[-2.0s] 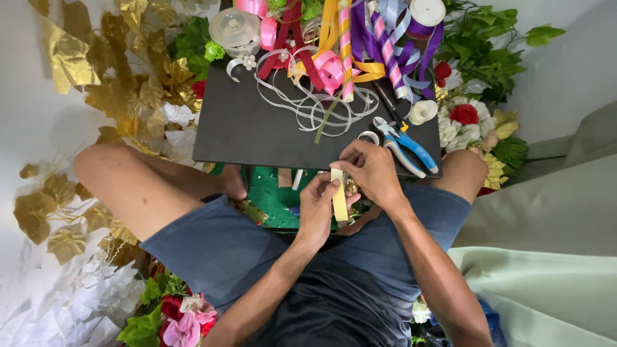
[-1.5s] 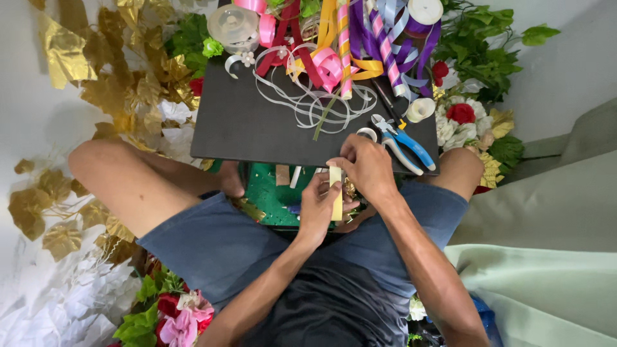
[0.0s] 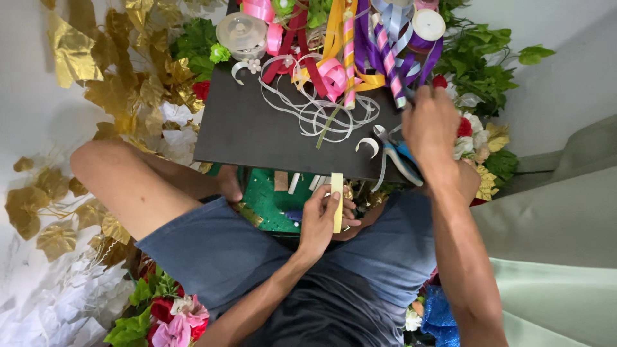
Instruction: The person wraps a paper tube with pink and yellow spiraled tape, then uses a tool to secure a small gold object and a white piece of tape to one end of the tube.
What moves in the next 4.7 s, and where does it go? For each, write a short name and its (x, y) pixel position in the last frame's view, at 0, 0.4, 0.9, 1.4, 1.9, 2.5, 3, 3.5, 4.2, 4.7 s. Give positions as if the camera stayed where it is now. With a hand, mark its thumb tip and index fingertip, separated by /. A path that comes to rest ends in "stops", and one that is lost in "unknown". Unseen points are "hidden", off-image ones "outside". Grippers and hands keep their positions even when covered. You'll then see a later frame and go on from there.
pale yellow tape roll: (336, 202) (337, 203) (338, 201) (338, 201) (337, 203) (320, 201) stops
black craft knife: (410, 96) (402, 144) (370, 175) (369, 175) (364, 177) (359, 156) (339, 156) (338, 159) (338, 152) (353, 174)
left hand: (335, 193)/(345, 190) (334, 195)/(344, 190) (335, 196)/(345, 190) (335, 196)/(345, 191) (336, 197)/(345, 191) (318, 186)/(330, 188) stops
right hand: (408, 110)/(418, 103) (404, 153)/(394, 136) (372, 174)/(374, 175) (372, 174)/(374, 174) (374, 175)/(372, 177) (347, 165)/(355, 158) (328, 163)/(339, 160) (325, 166)/(340, 154) (326, 167)/(337, 156) (364, 178)/(350, 170)

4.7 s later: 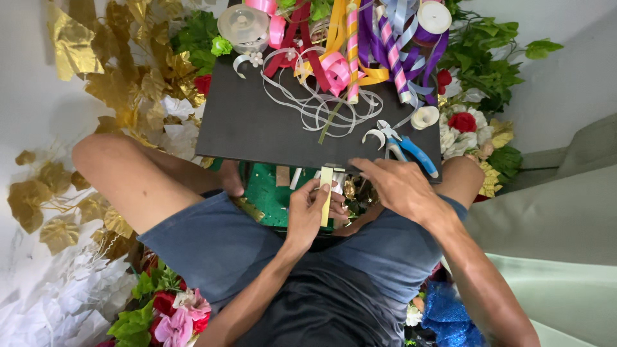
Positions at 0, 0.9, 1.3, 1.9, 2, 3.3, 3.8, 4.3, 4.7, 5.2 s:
black craft knife: (357, 169) (352, 169) (352, 170) (359, 171) (361, 165) (331, 153) (330, 151) (338, 170) stops
right hand: (368, 173)/(353, 165) (364, 173)/(346, 165) (368, 173)/(347, 165) (378, 173)/(358, 165) (363, 171)/(352, 160) (314, 164)/(332, 159) (317, 162)/(333, 153) (347, 171)/(332, 163) stops

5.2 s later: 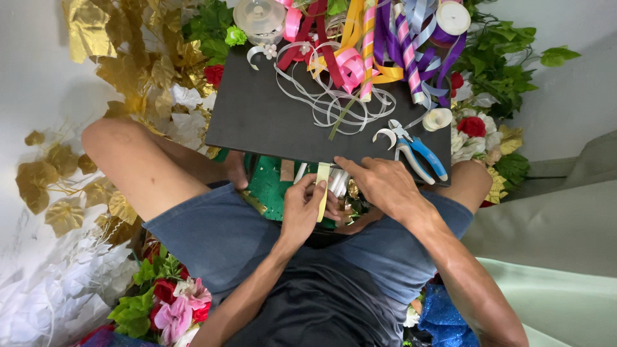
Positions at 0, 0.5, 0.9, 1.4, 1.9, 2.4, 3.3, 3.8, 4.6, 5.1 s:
pale yellow tape roll: (322, 192) (321, 195) (310, 189) (311, 188) (311, 189) (311, 189) (310, 190) (310, 190) (297, 188) (300, 187)
black craft knife: (348, 168) (354, 169) (342, 150) (328, 146) (326, 145) (328, 144) (335, 166) (335, 167) (327, 153) (315, 146)
left hand: (323, 183)/(332, 181) (320, 185)/(332, 183) (310, 177)/(321, 176) (311, 176)/(321, 176) (310, 178)/(319, 174) (310, 178)/(320, 177) (308, 180)/(319, 177) (309, 179)/(319, 176) (295, 175)/(306, 173) (299, 174)/(310, 172)
right hand: (359, 172)/(339, 162) (369, 176)/(345, 163) (332, 158)/(332, 150) (312, 154)/(327, 149) (308, 158)/(328, 148) (309, 153)/(326, 152) (342, 170)/(330, 163) (343, 172)/(327, 161) (318, 160)/(318, 148) (305, 150)/(312, 146)

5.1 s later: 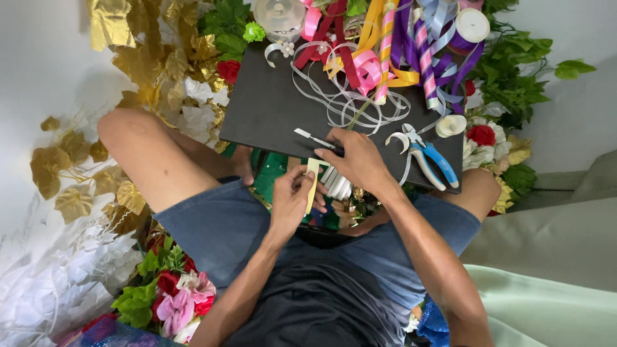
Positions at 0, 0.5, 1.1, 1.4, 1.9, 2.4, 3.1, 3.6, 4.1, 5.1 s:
pale yellow tape roll: (311, 186) (311, 184) (310, 185) (310, 186) (311, 186) (311, 186) (311, 186) (309, 190) (299, 181) (299, 180)
black craft knife: (330, 147) (330, 147) (328, 147) (327, 147) (343, 164) (338, 166) (338, 167) (340, 168) (327, 147) (318, 146)
left hand: (311, 173)/(322, 172) (310, 172)/(321, 171) (311, 173)/(320, 171) (311, 175)/(320, 172) (312, 176)/(319, 172) (313, 177)/(320, 172) (312, 176)/(320, 171) (311, 178)/(317, 173) (300, 169)/(309, 164) (301, 169)/(310, 165)
right hand: (320, 150)/(327, 146) (319, 149)/(327, 148) (311, 155)/(328, 146) (312, 154)/(330, 148) (345, 163)/(339, 160) (342, 167)/(331, 161) (348, 170)/(329, 160) (352, 174)/(334, 163) (319, 150)/(318, 147) (303, 152)/(317, 147)

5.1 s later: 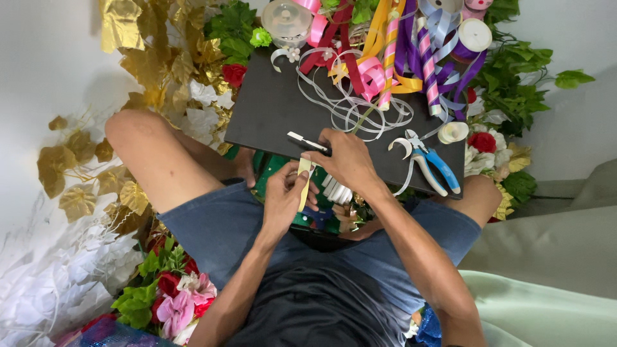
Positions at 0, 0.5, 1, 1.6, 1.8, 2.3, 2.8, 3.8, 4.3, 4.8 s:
pale yellow tape roll: (303, 183) (303, 186) (303, 187) (303, 187) (303, 187) (302, 187) (302, 187) (302, 186) (302, 185) (290, 183)
black craft knife: (322, 149) (322, 149) (322, 149) (328, 167) (332, 163) (327, 166) (327, 166) (326, 166) (328, 166) (327, 152)
left hand: (305, 172)/(313, 168) (307, 174)/(313, 170) (307, 180)/(313, 177) (305, 179)/(312, 177) (305, 179)/(312, 177) (305, 178)/(312, 177) (305, 179)/(312, 176) (304, 180)/(312, 175) (305, 180)/(312, 176) (290, 176)/(299, 173)
right hand: (307, 155)/(321, 150) (306, 157)/(321, 148) (307, 154)/(322, 149) (335, 168)/(322, 157) (332, 166)/(322, 153) (326, 167)/(317, 157) (328, 169)/(319, 158) (332, 172)/(315, 153) (336, 169)/(319, 156) (318, 156)/(320, 151)

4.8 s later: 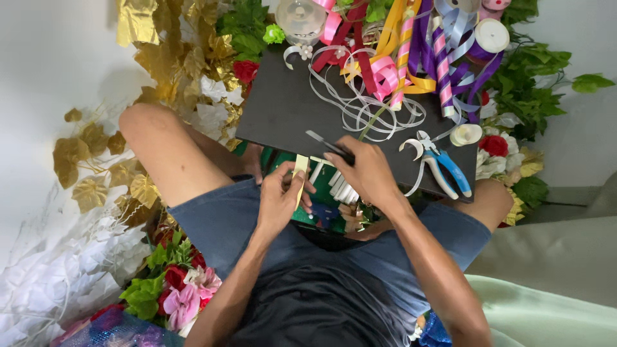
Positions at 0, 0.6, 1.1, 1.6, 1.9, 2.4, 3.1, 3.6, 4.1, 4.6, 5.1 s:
black craft knife: (338, 151) (325, 142) (323, 141) (322, 139) (321, 138) (321, 136) (326, 162) (327, 162) (331, 156) (309, 139) (309, 139)
left hand: (301, 174)/(309, 171) (301, 170)/(310, 169) (302, 172)/(311, 169) (303, 173)/(310, 168) (303, 173)/(308, 168) (300, 173)/(308, 171) (300, 175)/(309, 171) (301, 175)/(309, 171) (291, 175)/(300, 170) (288, 168)/(297, 165) (288, 168)/(298, 164)
right hand: (330, 156)/(331, 150) (312, 145)/(324, 146) (305, 148)/(323, 145) (303, 153)/(322, 148) (301, 153)/(320, 147) (309, 142)/(322, 143) (332, 165)/(320, 155) (335, 168)/(321, 155) (332, 158)/(324, 150) (302, 142)/(309, 146) (298, 145)/(309, 145)

